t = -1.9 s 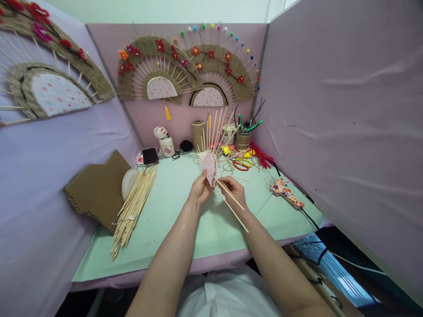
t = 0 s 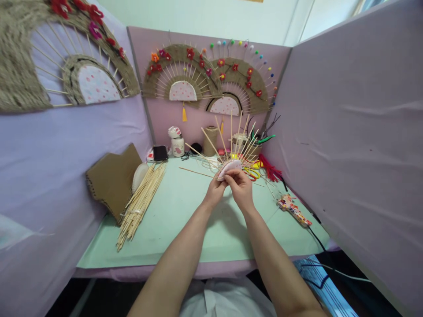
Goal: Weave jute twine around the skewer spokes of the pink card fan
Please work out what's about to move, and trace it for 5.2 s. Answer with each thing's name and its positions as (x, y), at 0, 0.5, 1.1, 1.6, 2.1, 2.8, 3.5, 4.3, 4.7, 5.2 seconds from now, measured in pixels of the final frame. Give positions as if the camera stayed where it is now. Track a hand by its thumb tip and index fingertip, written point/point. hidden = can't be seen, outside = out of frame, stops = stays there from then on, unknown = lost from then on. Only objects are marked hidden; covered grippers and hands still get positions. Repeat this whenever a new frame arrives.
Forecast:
pink card fan with skewer spokes: (229, 168) (222, 166) (214, 167) (216, 166) (204, 159) stops
floral patterned hot glue gun: (292, 209) (292, 209) (294, 207) (293, 197) (234, 194) (219, 189) (219, 188) (234, 186) (285, 198) (286, 216)
jute twine strand: (256, 182) (242, 176) (226, 168) stops
left hand: (232, 179)/(229, 166) (223, 175)/(217, 164) (216, 173)/(208, 162) (215, 175)/(209, 163) (205, 172)/(199, 158) stops
right hand: (225, 175)/(227, 174) (214, 203)/(209, 199) (292, 211)/(298, 207) (293, 207)/(286, 208) (228, 204)/(228, 206) (215, 196)/(215, 197) (216, 195)/(214, 193) (226, 193)/(226, 191) (281, 204)/(286, 201) (238, 192)/(236, 183)

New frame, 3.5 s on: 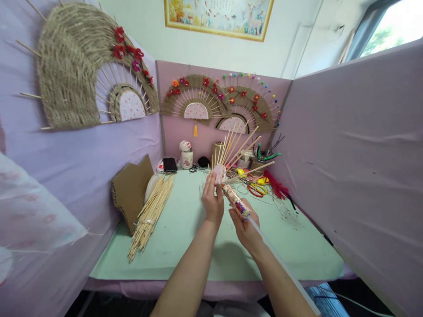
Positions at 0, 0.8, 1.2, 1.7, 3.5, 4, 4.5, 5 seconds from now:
pink card fan with skewer spokes: (219, 173) (218, 174) (218, 173) (220, 175) (210, 170) (207, 175) (208, 179) (208, 180)
floral patterned hot glue gun: (236, 201) (250, 199) (296, 216) (300, 233) stops
jute twine strand: (236, 183) (236, 183) (236, 183) (236, 183) hidden hidden (217, 195) (233, 181)
left hand: (218, 185)/(215, 172) (219, 184)/(215, 172) (219, 184)/(214, 172) (221, 185)/(216, 173) (200, 176)/(205, 171) (204, 182)/(206, 176) (200, 184)/(205, 177) (200, 186)/(204, 179)
right hand: (232, 208)/(229, 206) (241, 206)/(240, 205) (292, 222)/(297, 219) (252, 206)/(249, 197) (204, 173)/(208, 177) (205, 177)/(207, 182) (209, 185)/(212, 185) (244, 174)/(243, 175)

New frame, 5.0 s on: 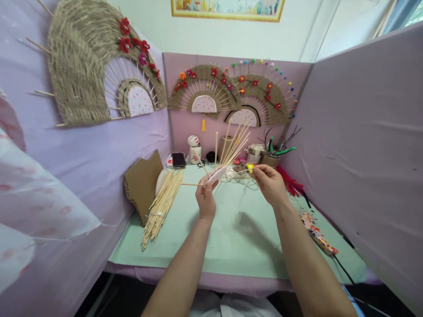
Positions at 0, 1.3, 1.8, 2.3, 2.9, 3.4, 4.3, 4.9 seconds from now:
pink card fan with skewer spokes: (216, 175) (234, 161) (225, 153) (233, 156) (242, 168) (234, 174) (231, 175) (231, 176)
jute twine strand: (242, 176) (238, 191) (237, 189) (239, 177) (237, 173) (226, 178) (221, 184) (223, 178)
left hand: (207, 181)/(212, 174) (228, 162)/(230, 157) (222, 150)/(223, 148) (227, 149)/(229, 147) (235, 168)/(232, 162) (222, 172)/(221, 170) (217, 176)/(216, 176) (217, 177)/(216, 177)
right hand: (254, 169)/(253, 170) (247, 174)/(249, 174) (245, 176)/(245, 179) (242, 174)/(234, 175) (249, 177)/(250, 176) (243, 181)/(243, 181) (240, 184)/(241, 183) (239, 184)/(239, 183)

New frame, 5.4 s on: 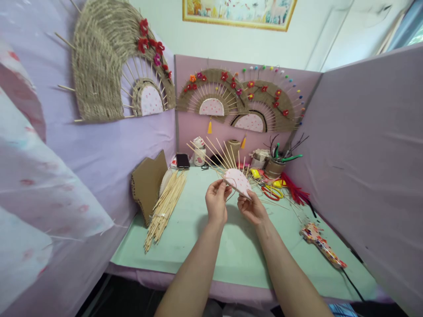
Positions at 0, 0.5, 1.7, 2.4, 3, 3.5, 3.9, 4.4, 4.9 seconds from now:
pink card fan with skewer spokes: (237, 181) (238, 180) (238, 180) (227, 181) (230, 173) (227, 165) (236, 165) (244, 171) (246, 173)
floral patterned hot glue gun: (321, 244) (321, 244) (321, 244) (321, 244) (324, 237) (331, 215) (276, 197) (275, 199) (279, 203)
jute twine strand: (229, 184) (230, 185) (238, 187) (256, 190) (246, 214) (247, 205) (248, 196) (252, 227) (253, 223)
left hand: (225, 181)/(223, 181) (225, 181)/(219, 183) (244, 195)/(239, 186) (244, 190)/(240, 189) (232, 178)/(229, 168) (229, 171)/(227, 163) (235, 173)/(235, 164) (240, 179)/(239, 166) (242, 181)/(241, 167)
right hand: (246, 190)/(246, 189) (245, 190)/(246, 189) (245, 189)/(239, 189) (243, 188)/(236, 190) (317, 237)/(322, 232) (321, 225)/(315, 220) (268, 212)/(258, 212) (267, 210)/(254, 214) (269, 212)/(261, 226)

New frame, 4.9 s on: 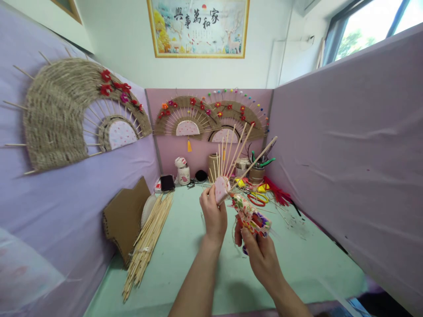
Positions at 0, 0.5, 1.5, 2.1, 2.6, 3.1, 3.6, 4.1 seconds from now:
floral patterned hot glue gun: (250, 214) (252, 215) (252, 215) (261, 225) (297, 230) (303, 237) stops
jute twine strand: (235, 240) (234, 235) (234, 235) (237, 223) (232, 215) (234, 219) (232, 222) (234, 223)
left hand: (220, 197)/(216, 183) (221, 198)/(218, 184) (220, 199)/(218, 184) (217, 192)/(215, 179) (214, 191)/(212, 179) (220, 196)/(217, 180) (219, 198)/(216, 184) (216, 199)/(215, 184)
right hand: (242, 226)/(239, 242) (244, 227)/(239, 240) (244, 225)/(236, 229) (254, 233)/(251, 230) (300, 234)/(300, 226) (233, 201)/(235, 190) (234, 201)/(228, 200) (234, 209)/(237, 207)

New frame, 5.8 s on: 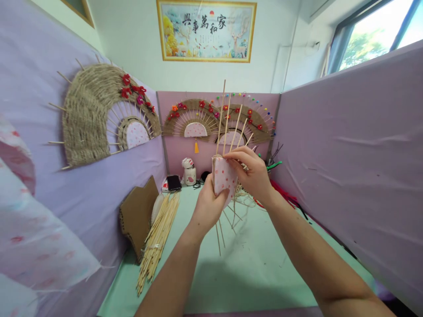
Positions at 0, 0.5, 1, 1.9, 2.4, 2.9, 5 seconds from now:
pink card fan with skewer spokes: (225, 176) (232, 177) (240, 184) (233, 191) (229, 200) (229, 206) (227, 198)
jute twine strand: (237, 211) (249, 212) (253, 220) (248, 225) (243, 226) (252, 229) hidden
left hand: (225, 189)/(224, 177) (233, 195)/(232, 178) (239, 198)/(240, 186) (230, 201)/(220, 180) (226, 211)/(216, 194) (227, 215)/(219, 199) (225, 202)/(220, 194)
right hand: (232, 159)/(222, 160) (242, 164)/(232, 150) (251, 170)/(235, 162) (246, 190)/(233, 184) (240, 197)/(233, 195) (246, 207)/(232, 201) (229, 209)/(222, 196)

